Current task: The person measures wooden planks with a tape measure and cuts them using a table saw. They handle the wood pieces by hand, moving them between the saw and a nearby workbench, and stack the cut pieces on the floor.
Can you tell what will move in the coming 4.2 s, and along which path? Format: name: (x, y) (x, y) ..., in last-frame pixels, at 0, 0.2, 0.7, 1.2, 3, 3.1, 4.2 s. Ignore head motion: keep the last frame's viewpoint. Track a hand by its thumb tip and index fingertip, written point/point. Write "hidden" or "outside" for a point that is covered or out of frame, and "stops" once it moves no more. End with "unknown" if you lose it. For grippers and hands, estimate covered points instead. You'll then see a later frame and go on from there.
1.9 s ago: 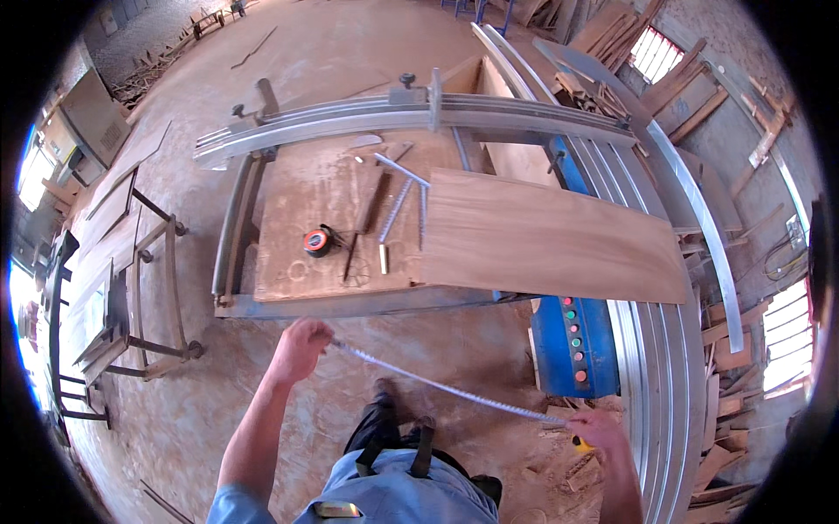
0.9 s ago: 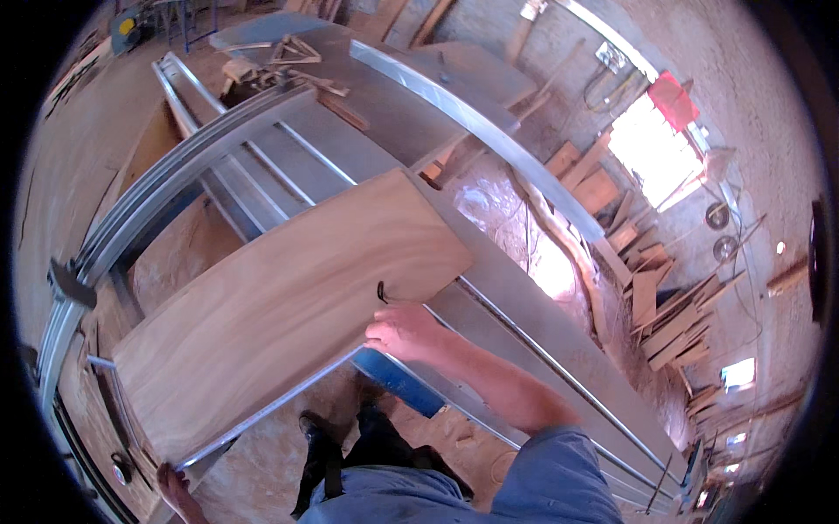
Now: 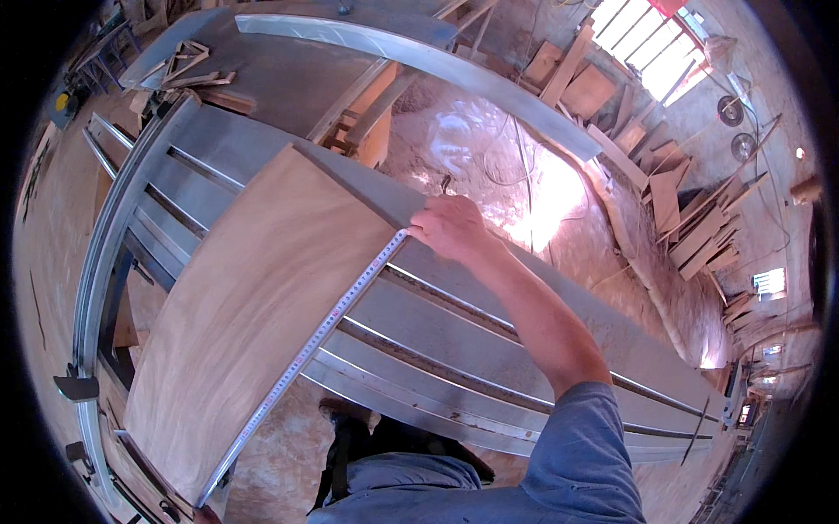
yellow tape measure: (439, 223) (439, 224) (438, 224) (440, 225) (180, 511) stops
wide rectangular wooden panel: (256, 308) (256, 308) (256, 308) (256, 308) (257, 338) (256, 337) (215, 305)
left hand: (200, 501)/(197, 499) (200, 502)/(199, 501) (198, 502)/(198, 503) (202, 506)/(202, 504) (186, 494)/(167, 480) (184, 491)/(167, 477) (136, 428)/(139, 425)
right hand: (412, 232)/(426, 229) (412, 233)/(425, 231) (412, 234)/(426, 232) (413, 233)/(426, 231) (276, 386)/(271, 392) (273, 387)/(268, 393) (240, 276)/(234, 276)

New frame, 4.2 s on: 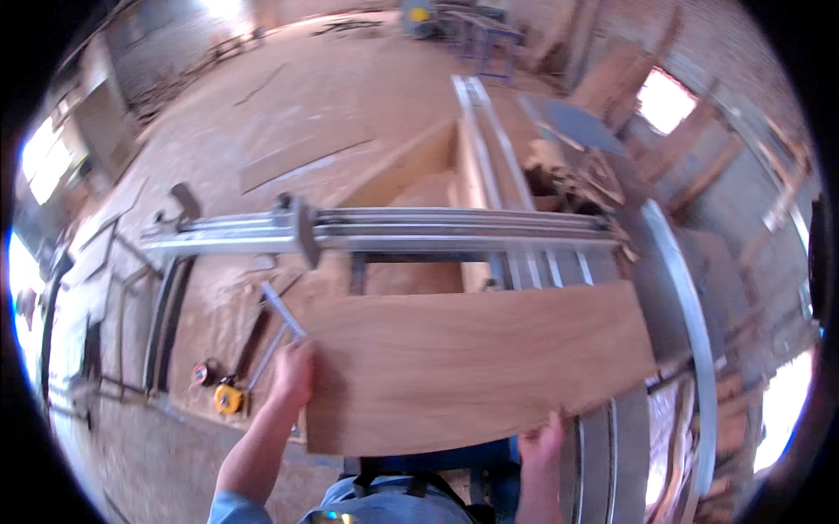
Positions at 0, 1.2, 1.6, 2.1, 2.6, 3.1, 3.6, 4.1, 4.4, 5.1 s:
wide rectangular wooden panel: (475, 367) (491, 318) (481, 319) (462, 313) (479, 312) (499, 305) (499, 300) (498, 297) (496, 294) (494, 289)
sliding saw table with aluminium fence: (387, 301) (387, 301) (394, 302) (375, 304) (392, 301) (415, 281) (414, 271) (414, 266) (413, 264) (415, 258)
left hand: (309, 348)/(316, 352) (387, 261)/(384, 234) (425, 247)/(421, 227) (428, 248)/(425, 231) (433, 256)/(421, 224) (451, 252)/(440, 224) (444, 249)/(434, 225) (439, 245)/(430, 222) (437, 241)/(428, 218) (436, 237)/(427, 216)
right hand: (556, 406)/(544, 395) (520, 364)/(502, 371) (521, 367)/(502, 374) (492, 370)/(468, 380) (491, 363)/(492, 370) (521, 326)/(544, 311) (518, 322)/(539, 308) (517, 319)/(537, 304) (516, 316)/(536, 301) (515, 311)/(535, 297)

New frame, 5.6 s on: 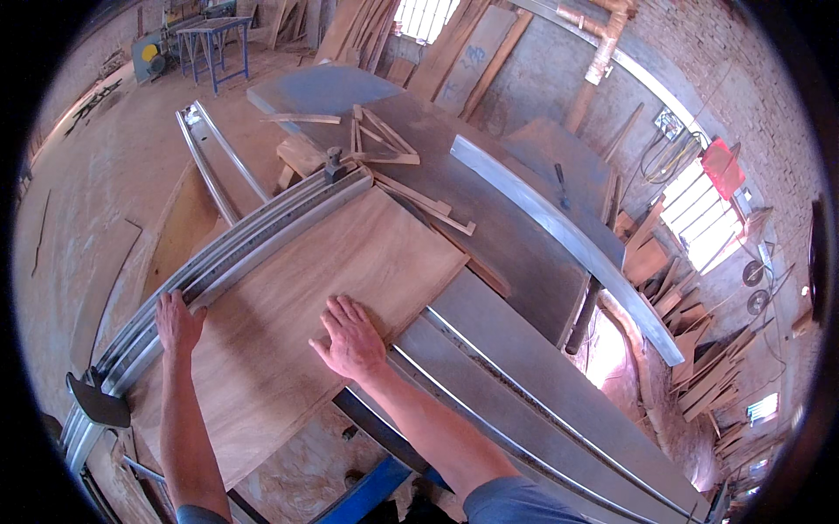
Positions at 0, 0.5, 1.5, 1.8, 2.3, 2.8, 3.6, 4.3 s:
wide rectangular wooden panel: (294, 321) (293, 322) (249, 363) (251, 366) (247, 365) (207, 416) hidden hidden
sliding saw table with aluminium fence: (220, 327) (221, 328) (188, 381) (220, 377) stops
grey metal flip stop: (98, 401) (98, 401) (98, 401) (98, 401) (68, 348) (75, 339) stops
left hand: (200, 312)/(180, 298) (200, 311)/(181, 296) (200, 344)/(177, 326) (137, 432)/(125, 440) (55, 371)/(59, 368) (179, 465)/(191, 472) unknown
right hand: (316, 341)/(328, 310) (317, 339)/(331, 308) (330, 343)/(336, 313) (344, 341)/(351, 310) (344, 334)/(349, 305) (351, 328)/(357, 311) outside/(322, 501) unknown

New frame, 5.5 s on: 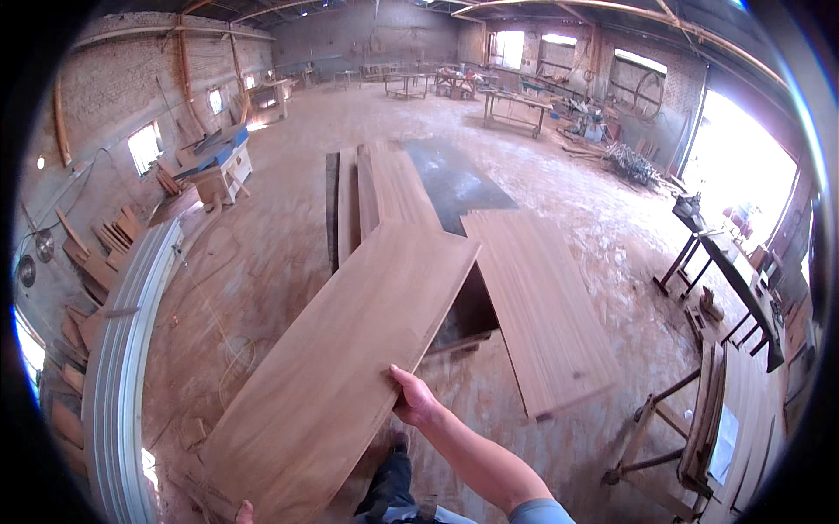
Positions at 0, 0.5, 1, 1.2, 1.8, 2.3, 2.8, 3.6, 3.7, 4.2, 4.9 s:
wide rectangular wooden panel: (347, 360) (355, 259) (384, 209) (391, 208) (390, 209) (392, 195) stops
left hand: (242, 494)/(258, 488) (351, 339)/(360, 338) (405, 255)/(408, 254) (407, 250)/(413, 252) (412, 241)/(418, 251) (405, 280)/(404, 286) (492, 403)/(487, 405) outside outside outside unknown
right hand: (391, 366)/(376, 370) (406, 312)/(400, 313) (508, 390)/(500, 391) (514, 423)/(506, 424) (510, 458)/(502, 459) (473, 480)/(462, 483) outside unknown

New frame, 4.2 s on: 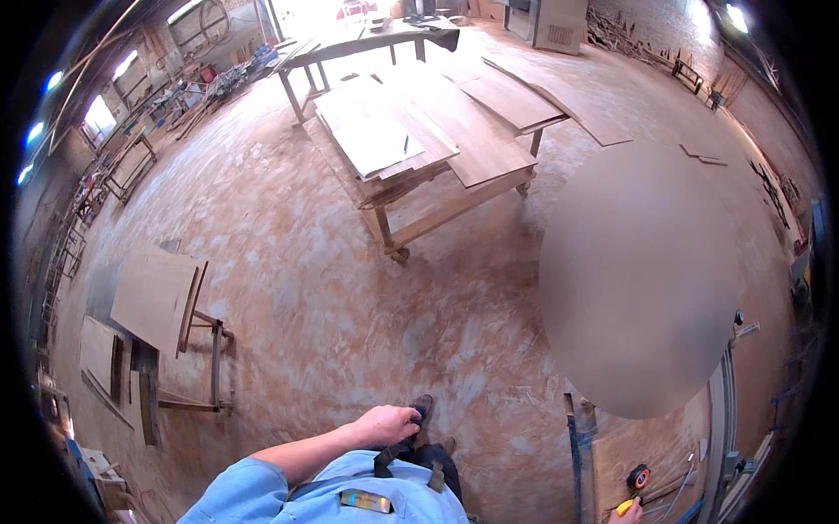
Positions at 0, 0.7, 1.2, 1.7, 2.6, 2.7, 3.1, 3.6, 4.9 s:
yellow tape measure: (627, 507) (436, 416) (237, 294) (300, 226) (313, 185) (311, 183) (322, 184) (342, 154) (597, 178)
left hand: (417, 429)/(417, 418) (432, 406)/(449, 409) (318, 333)/(327, 339) (278, 249)/(279, 249) (340, 180)/(343, 185) (339, 175)/(342, 180) (342, 170)/(345, 176) (320, 166)/(321, 171) (553, 159)/(554, 165)
right hand: (614, 509)/(638, 496) (499, 429)/(499, 406) (296, 351)/(308, 319) (369, 324)/(385, 317) (373, 253)/(378, 263) (373, 251)/(378, 263) (373, 257)/(379, 270) (362, 239)/(364, 249) (590, 230)/(583, 233)

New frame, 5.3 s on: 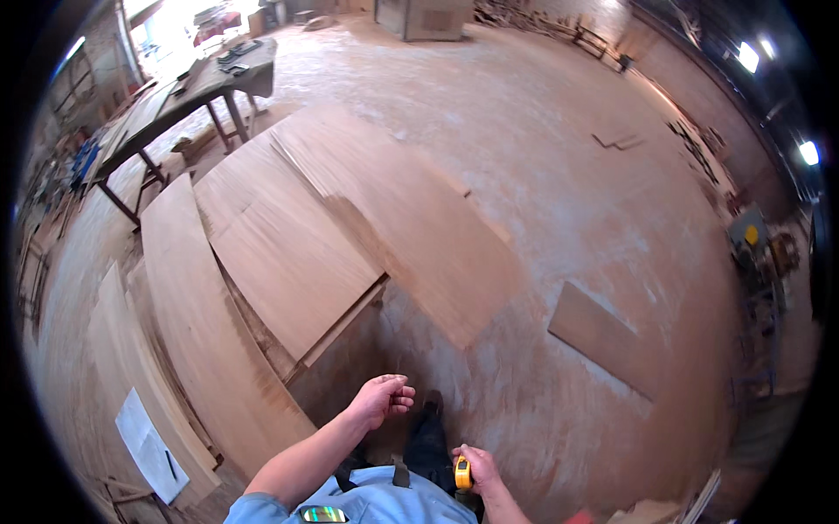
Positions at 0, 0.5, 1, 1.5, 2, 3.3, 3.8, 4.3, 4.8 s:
yellow tape measure: (463, 473) (528, 359) (523, 333) (517, 345) (519, 361) (526, 328) (517, 321) (525, 310) (531, 300)
left hand: (403, 378)/(406, 379) (446, 343)/(448, 343) (382, 408)/(386, 408) (305, 458)/(311, 454) (308, 455)/(315, 452) (304, 454)/(310, 446) (311, 458)/(322, 453) (345, 443)/(352, 442) (322, 452)/(331, 449)
right hand: (463, 447)/(454, 452) (524, 332)/(519, 333) (516, 309)/(511, 315) (508, 319)/(506, 329) (512, 334)/(507, 345) (521, 306)/(515, 313) (516, 297)/(511, 304) (525, 286)/(519, 296) (529, 278)/(523, 287)

